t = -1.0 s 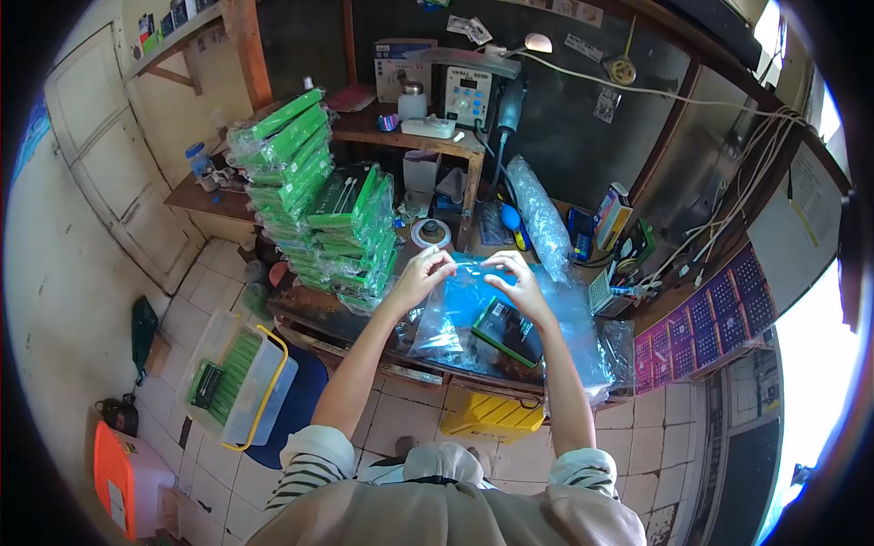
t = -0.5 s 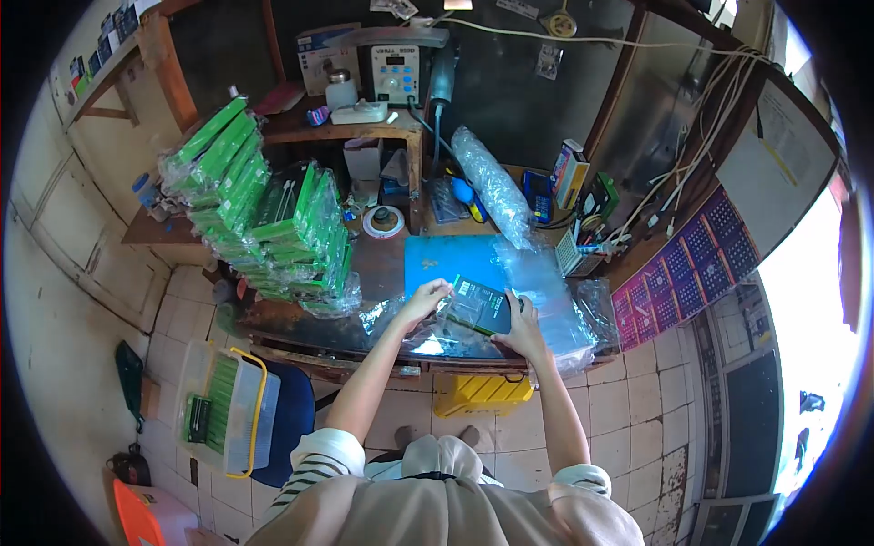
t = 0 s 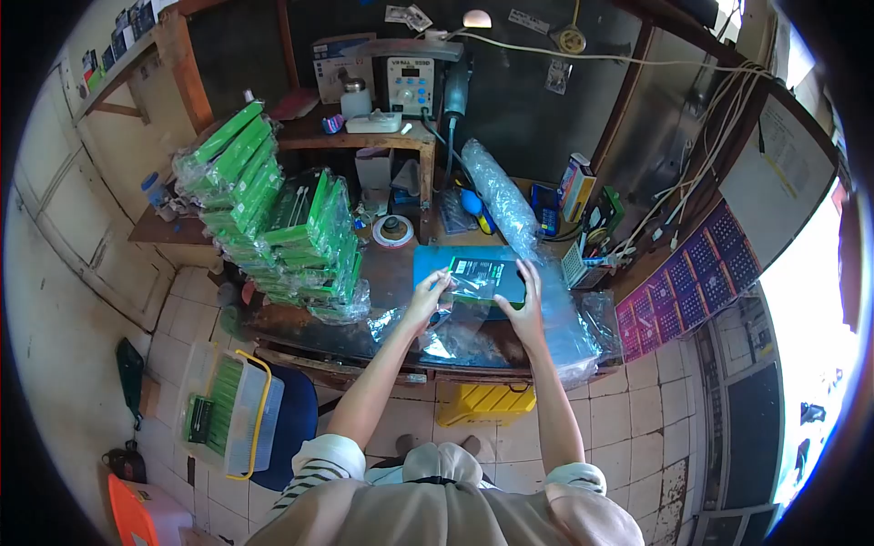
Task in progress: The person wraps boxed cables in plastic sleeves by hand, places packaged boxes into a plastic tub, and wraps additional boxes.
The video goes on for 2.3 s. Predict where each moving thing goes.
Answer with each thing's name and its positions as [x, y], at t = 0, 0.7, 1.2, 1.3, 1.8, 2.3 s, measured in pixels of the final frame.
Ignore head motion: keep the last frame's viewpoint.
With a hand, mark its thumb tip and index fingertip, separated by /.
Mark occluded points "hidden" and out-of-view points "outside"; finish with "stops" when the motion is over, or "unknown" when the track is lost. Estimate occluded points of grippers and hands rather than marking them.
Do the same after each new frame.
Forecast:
black and green cable box: [488, 280] [505, 248] [553, 221] [552, 223] [513, 234] [505, 242]
clear plastic sleeve: [423, 325] [430, 314] [459, 299] [462, 303] [435, 312] [414, 313]
left hand: [447, 274]/[453, 285] [453, 267]/[457, 273] [470, 285]/[470, 278] [472, 289]/[474, 280] [455, 280]/[459, 271] [431, 278]/[433, 269]
right hand: [494, 300]/[520, 261] [494, 267]/[503, 256] [549, 240]/[544, 232] [539, 248]/[535, 238] [502, 268]/[505, 250] [501, 281]/[505, 252]

